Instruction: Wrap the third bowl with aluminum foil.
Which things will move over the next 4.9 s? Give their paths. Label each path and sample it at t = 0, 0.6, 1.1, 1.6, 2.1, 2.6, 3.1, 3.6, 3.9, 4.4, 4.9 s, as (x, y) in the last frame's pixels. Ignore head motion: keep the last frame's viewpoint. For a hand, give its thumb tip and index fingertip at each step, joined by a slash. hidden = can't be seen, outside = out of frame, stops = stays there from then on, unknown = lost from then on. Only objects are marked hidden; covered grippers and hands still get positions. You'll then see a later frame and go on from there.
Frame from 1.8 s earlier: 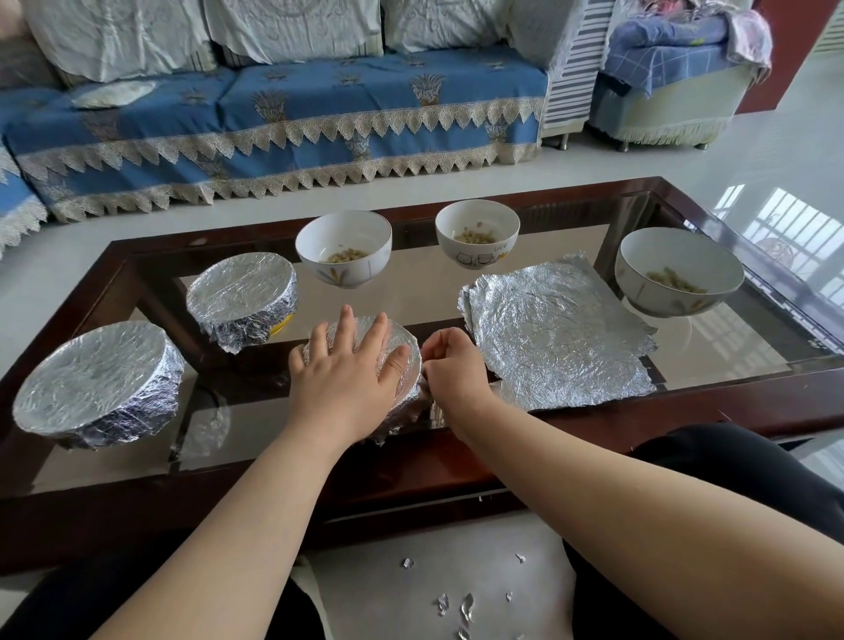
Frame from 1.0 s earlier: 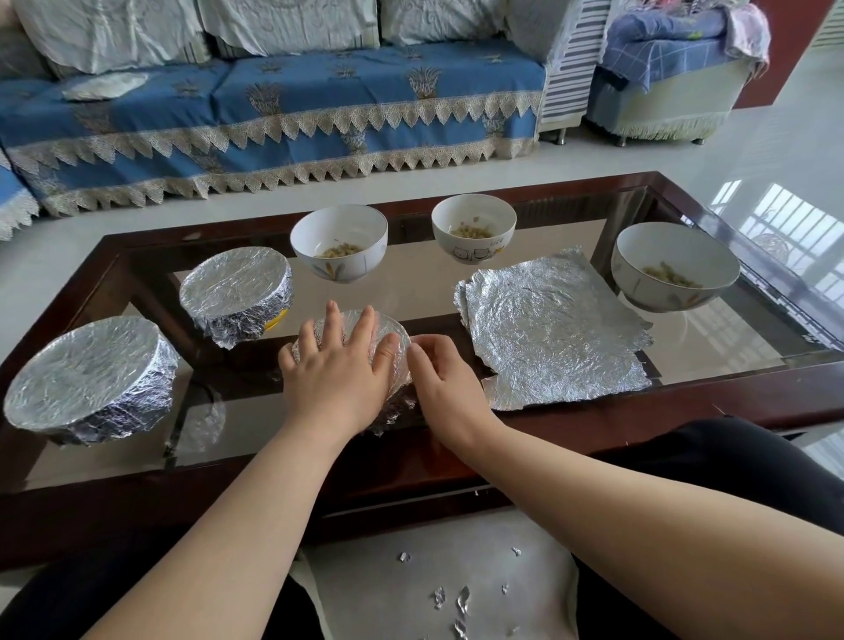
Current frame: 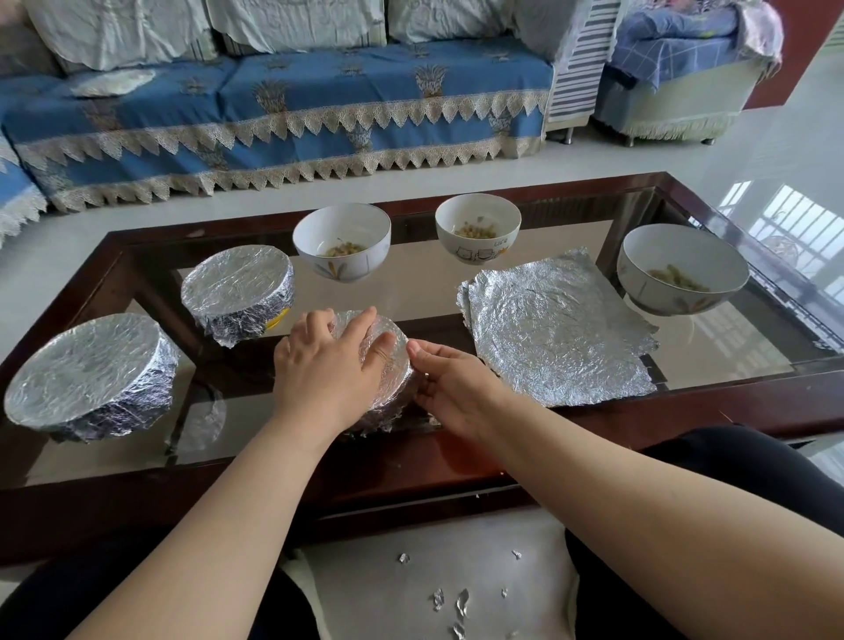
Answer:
left hand: (386, 333)/(368, 305) (387, 332)/(368, 305) (385, 328)/(364, 303) (384, 324)/(355, 299) (386, 325)/(355, 300) (394, 327)/(367, 301) (387, 345)/(362, 312) (379, 342)/(356, 309) (380, 341)/(357, 312) (379, 339)/(355, 310) (379, 333)/(348, 308)
right hand: (402, 347)/(397, 351) (403, 349)/(396, 353) (421, 331)/(419, 325) (404, 350)/(403, 354) (411, 341)/(408, 355) (423, 331)/(422, 328) (403, 366)/(394, 352) (405, 351)/(400, 363) (405, 345)/(402, 363) (403, 348)/(396, 356) (425, 329)/(407, 346)

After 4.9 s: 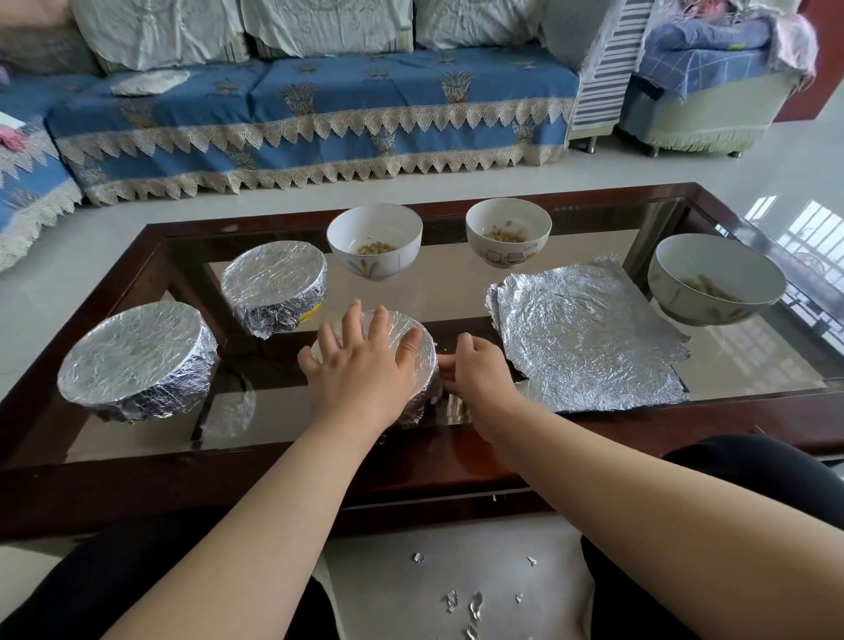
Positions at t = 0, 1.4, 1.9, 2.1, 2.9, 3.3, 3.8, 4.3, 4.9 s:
foil-covered bowl: (380, 366) (377, 366) (378, 366) (386, 359) (389, 358) (393, 355) (394, 353) (378, 338) (371, 338)
left hand: (414, 330)/(382, 304) (401, 319)/(378, 306) (410, 414)/(369, 308) (435, 376)/(362, 308) (414, 349)/(361, 315) (419, 350)/(364, 315) (418, 348)/(363, 310) (366, 300)/(325, 269) (335, 327)/(286, 318)
right hand: (456, 328)/(438, 344) (449, 327)/(430, 349) (431, 346)/(428, 337) (441, 323)/(427, 337) (446, 395)/(426, 390) (445, 358)/(421, 387) (431, 357)/(428, 391) (378, 367)/(372, 373) (440, 341)/(446, 325)

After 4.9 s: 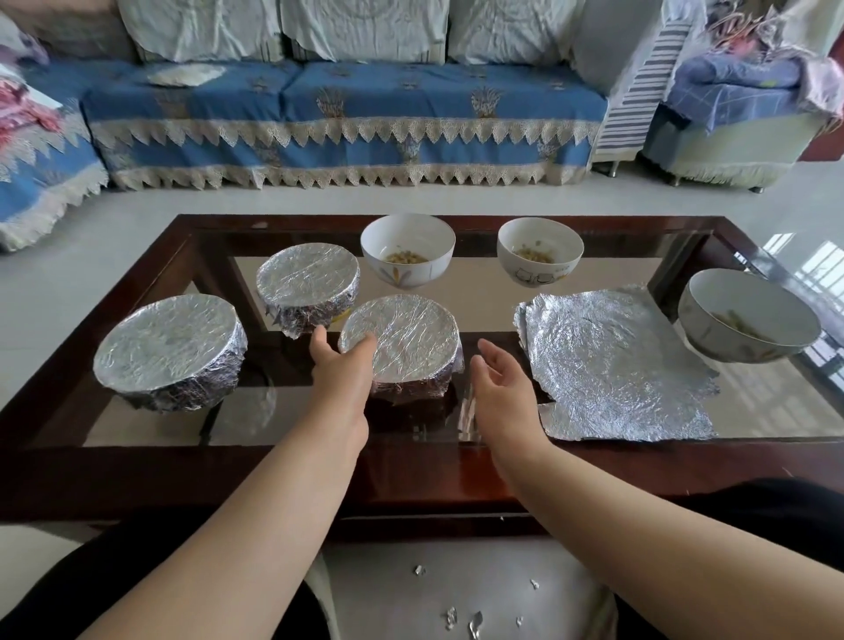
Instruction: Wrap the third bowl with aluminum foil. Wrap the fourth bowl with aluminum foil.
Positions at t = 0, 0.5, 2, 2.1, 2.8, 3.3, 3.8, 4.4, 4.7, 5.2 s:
foil-covered bowl: (401, 347) (404, 346) (396, 344) (396, 344) (392, 343) (401, 335) (426, 285) (435, 253) stops
white bowl with leaf pattern: (407, 248) (407, 248) (407, 248) (407, 248) (407, 248) (411, 242) (490, 203) (469, 326) (458, 343) (472, 367)
left hand: (368, 333)/(318, 320) (432, 347)/(399, 290) (363, 322)/(331, 307) (361, 343)/(341, 341) (377, 366)/(380, 360) (387, 359)/(390, 352) (419, 297)/(415, 310) (388, 260)/(427, 290) (418, 304)/(416, 312) (403, 360)/(434, 338)
right hand: (472, 356)/(476, 340) (465, 333)/(454, 347) (469, 379)/(440, 365) (472, 378)/(445, 366) (456, 271)/(457, 278) (426, 263)/(434, 268) (531, 235)/(522, 246) (517, 349)/(506, 351) (503, 366)/(496, 367) (539, 334)/(580, 316)

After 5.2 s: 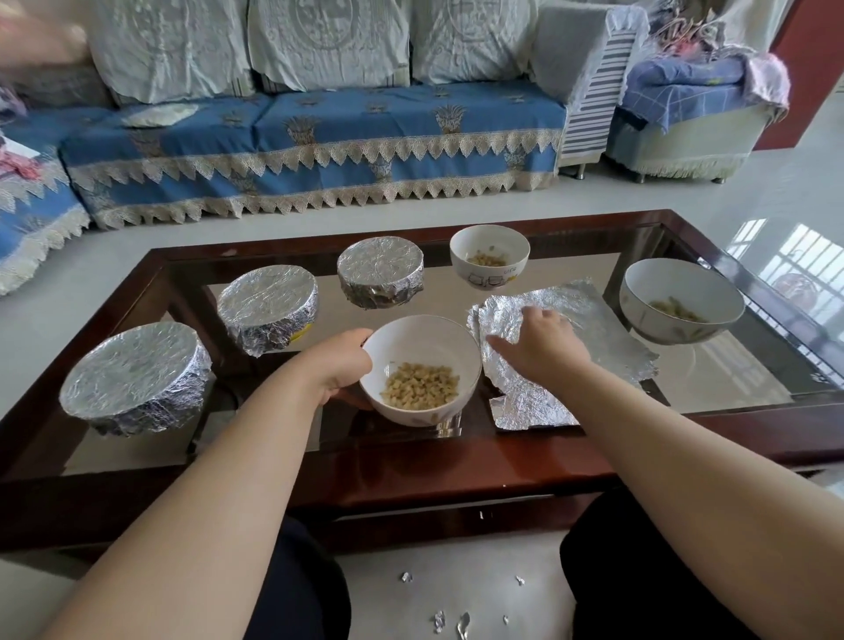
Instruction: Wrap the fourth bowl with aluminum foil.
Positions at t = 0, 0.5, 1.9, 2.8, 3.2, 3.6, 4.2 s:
white bowl with leaf pattern: (419, 369) (417, 378) (404, 383) stops
aluminum foil sheet: (564, 354) (558, 346) (421, 353) (394, 382) (409, 379) (401, 380) (399, 381)
left hand: (358, 369)/(389, 346) (355, 368)/(386, 350) (359, 309)/(357, 294) (406, 361)/(410, 324) (432, 361)/(436, 319) (410, 360)/(399, 321) (416, 360)/(409, 318)
right hand: (486, 334)/(527, 314) (497, 374)/(509, 351) (462, 313)/(482, 277) (457, 353)/(470, 350) (477, 338)/(469, 317) (480, 360)/(487, 342) (426, 362)/(420, 320)

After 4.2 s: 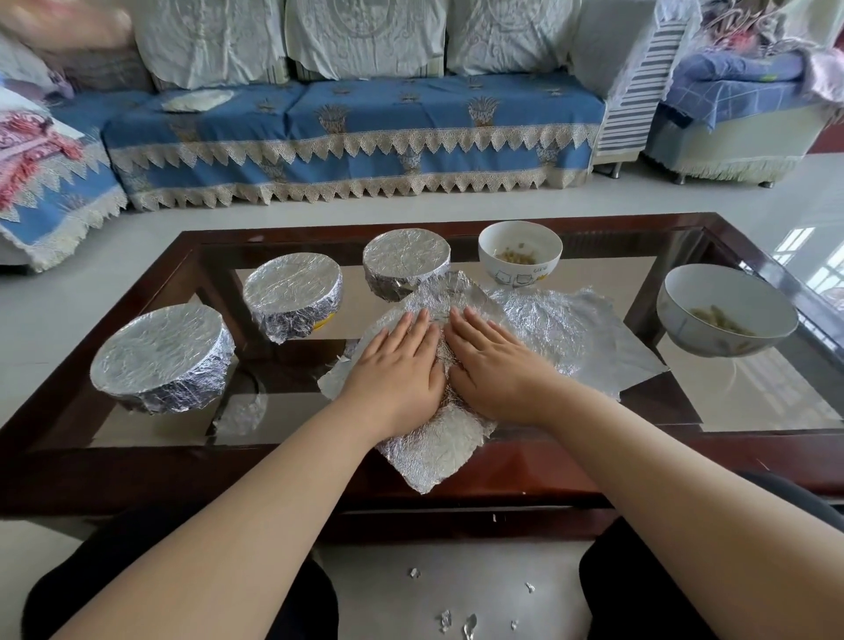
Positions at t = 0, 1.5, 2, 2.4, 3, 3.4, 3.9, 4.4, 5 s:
left hand: (439, 356)/(433, 312) (436, 372)/(442, 325) (469, 360)/(442, 313) (440, 454)/(421, 322) (441, 441)/(408, 313) (459, 339)/(453, 297) (451, 340)/(444, 298) (486, 376)/(469, 317) (489, 394)/(493, 330)
right hand: (449, 359)/(445, 315) (433, 341)/(448, 304) (429, 433)/(444, 343) (430, 431)/(444, 342) (428, 426)/(442, 332) (446, 366)/(470, 302) (454, 384)/(464, 312) (474, 348)/(481, 313) (493, 342)/(486, 345)

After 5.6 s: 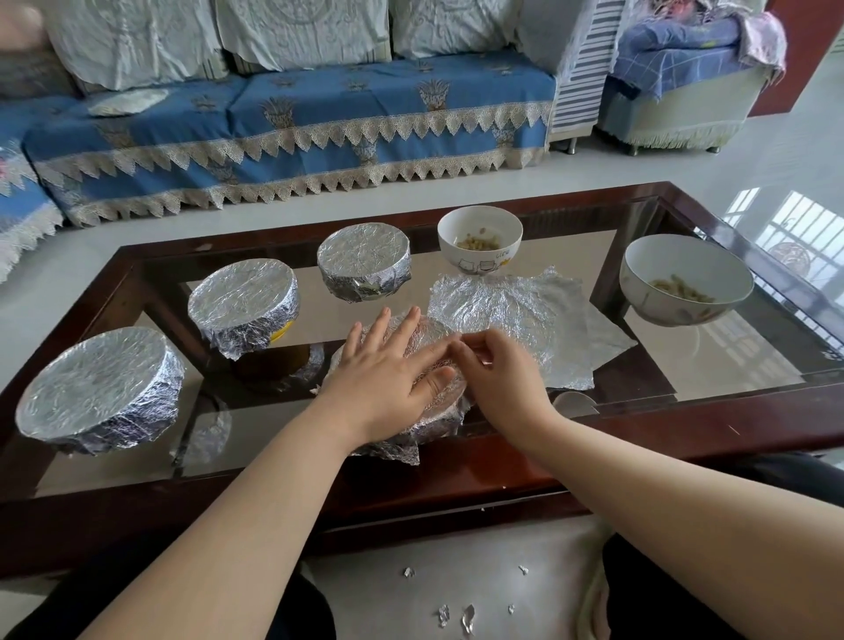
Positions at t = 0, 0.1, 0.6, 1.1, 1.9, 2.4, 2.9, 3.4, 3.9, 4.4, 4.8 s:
white bowl with leaf pattern: (400, 377) (399, 377) (400, 376) (398, 375) (392, 373) (386, 371) (377, 380) (376, 381) (377, 381) (375, 381) (370, 381)
aluminum foil sheet: (400, 373) (399, 373) (400, 372) (398, 371) (392, 369) (386, 368) (377, 377) (376, 378) (377, 378) (375, 379) (370, 378)
left hand: (451, 371)/(457, 327) (451, 373)/(458, 327) (450, 371)/(456, 326) (447, 365)/(452, 322) (441, 358)/(442, 318) (435, 350)/(427, 311) (413, 349)/(399, 308) (415, 352)/(399, 313) (417, 354)/(400, 316) (417, 354)/(399, 318) (416, 345)/(388, 313)
right hand: (452, 338)/(458, 345) (459, 338)/(460, 358) (470, 339)/(462, 354) (458, 341)/(446, 342) (461, 371)/(450, 351) (462, 342)/(442, 341) (428, 337)/(430, 340) (432, 331)/(447, 365) (437, 337)/(447, 360) (439, 364)/(433, 342) (421, 338)/(421, 345)

